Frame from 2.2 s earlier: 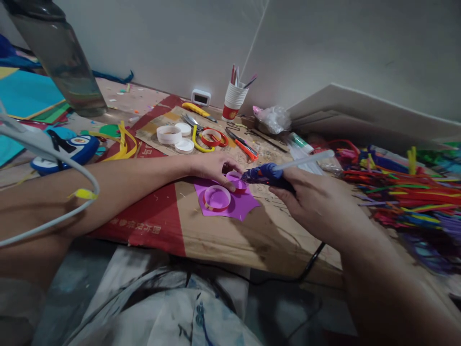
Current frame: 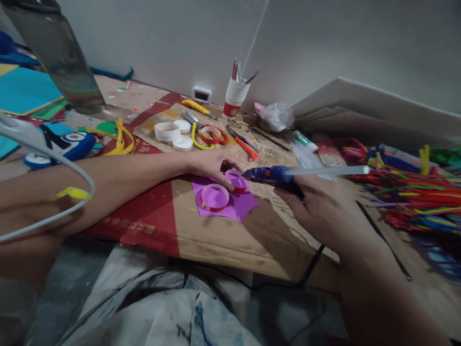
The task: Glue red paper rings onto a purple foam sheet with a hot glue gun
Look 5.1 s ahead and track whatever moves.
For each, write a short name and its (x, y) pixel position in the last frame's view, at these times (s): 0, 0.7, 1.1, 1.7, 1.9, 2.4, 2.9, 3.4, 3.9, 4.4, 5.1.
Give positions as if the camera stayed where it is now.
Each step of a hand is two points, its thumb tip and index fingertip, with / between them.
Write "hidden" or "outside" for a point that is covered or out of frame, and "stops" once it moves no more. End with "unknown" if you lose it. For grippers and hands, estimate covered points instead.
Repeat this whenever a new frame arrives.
blue hot glue gun: (272, 177) (264, 178) (258, 181) (261, 178) (263, 178) (269, 179) (262, 179) stops
right hand: (279, 187)/(282, 194) (271, 186)/(265, 186) (263, 188)/(257, 184) (267, 187)/(260, 185) (272, 187)/(262, 183) (276, 188)/(272, 188) (269, 185)/(263, 187) (270, 187)/(265, 187) (265, 186)/(259, 184) (262, 185)/(259, 188) (265, 187)/(260, 189)

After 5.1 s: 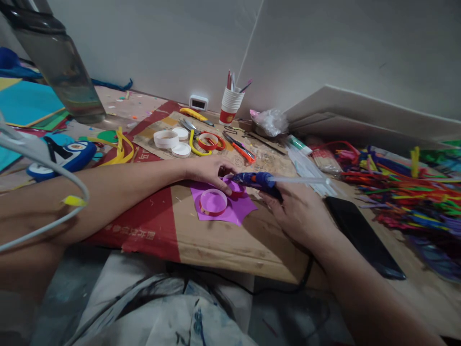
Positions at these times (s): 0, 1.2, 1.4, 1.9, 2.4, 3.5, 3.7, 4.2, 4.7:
right hand: (262, 191)/(257, 193) (265, 191)/(264, 191) (269, 191)/(268, 193) (261, 190)/(258, 192) (272, 193)/(271, 197) (258, 191)/(256, 192) (257, 190)/(256, 192) (261, 190)/(258, 190) (256, 191)/(255, 192)

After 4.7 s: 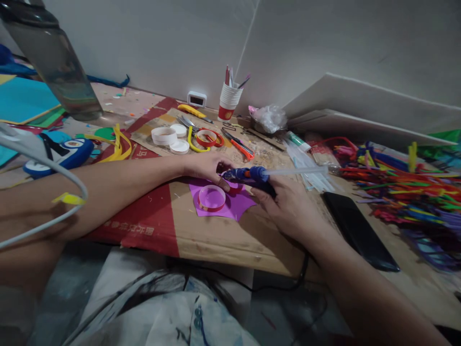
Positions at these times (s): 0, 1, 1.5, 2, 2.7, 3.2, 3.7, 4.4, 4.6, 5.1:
blue hot glue gun: (251, 177) (259, 177) (263, 180) (268, 175) (269, 174) (264, 174) (264, 174) (260, 174) (260, 175) (266, 174)
red paper ring: (211, 199) (211, 199) (211, 199) (211, 199) (211, 199) (210, 202) (210, 202) (215, 204) (214, 208) (215, 210)
left hand: (228, 192)/(236, 180) (228, 192)/(235, 179) (227, 192)/(238, 178) (228, 192)/(238, 176) (211, 178)/(211, 174) (203, 186)/(200, 181) (205, 185)/(199, 182) (209, 188)/(198, 181) (210, 188)/(201, 185) (209, 184)/(206, 186)
right hand: (253, 187)/(253, 188) (262, 187)/(260, 187) (268, 191)/(270, 195) (270, 186)/(272, 186) (272, 183)/(273, 186) (268, 185)/(267, 185) (267, 184)/(265, 184) (266, 184)/(262, 182) (265, 184)/(262, 182) (269, 184)/(269, 185)

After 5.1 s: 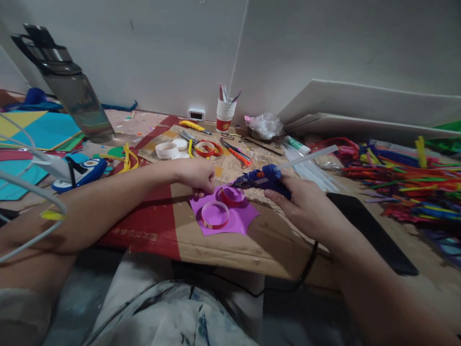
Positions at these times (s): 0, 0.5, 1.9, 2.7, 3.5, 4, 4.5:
blue hot glue gun: (262, 179) (263, 172) (252, 165) (251, 168) (248, 171) (244, 172) (240, 173)
purple foam sheet: (224, 211) (231, 188) (235, 194) stops
red paper ring: (232, 196) (237, 195) (244, 198) stops
red paper ring: (215, 215) (223, 174) (222, 178) stops
left hand: (209, 192)/(206, 194) (215, 188)/(213, 189) (228, 186)/(223, 174) stops
right hand: (265, 188)/(266, 190) (266, 182)/(264, 179) (255, 174)/(252, 173) (253, 176)/(253, 180) (250, 177)/(249, 180) (246, 179)/(245, 180) (242, 179)/(242, 180)

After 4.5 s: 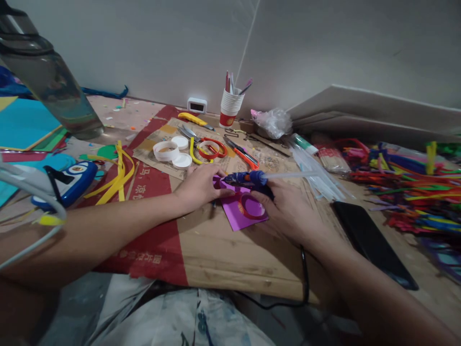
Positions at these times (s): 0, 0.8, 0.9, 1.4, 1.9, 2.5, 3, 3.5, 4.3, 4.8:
right hand: (252, 189)/(250, 188) (252, 188)/(250, 186) (253, 187)/(250, 186) (253, 187)/(251, 185) (253, 187)/(253, 187) (258, 186)/(260, 191) stops

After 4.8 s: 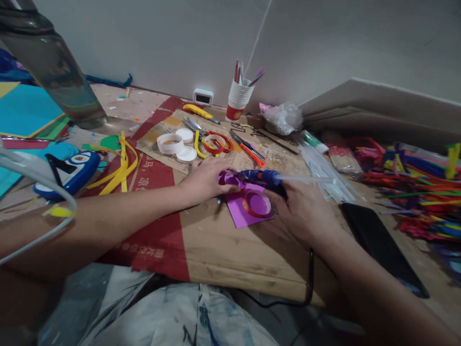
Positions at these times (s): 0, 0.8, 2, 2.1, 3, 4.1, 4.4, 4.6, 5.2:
right hand: (265, 186)/(263, 188) (257, 186)/(256, 187) (261, 187)/(262, 189) (259, 187)/(260, 188) (257, 186)/(253, 185) (261, 186)/(260, 184) (260, 184)/(259, 184) (265, 183)/(266, 186) (258, 188)/(258, 188)

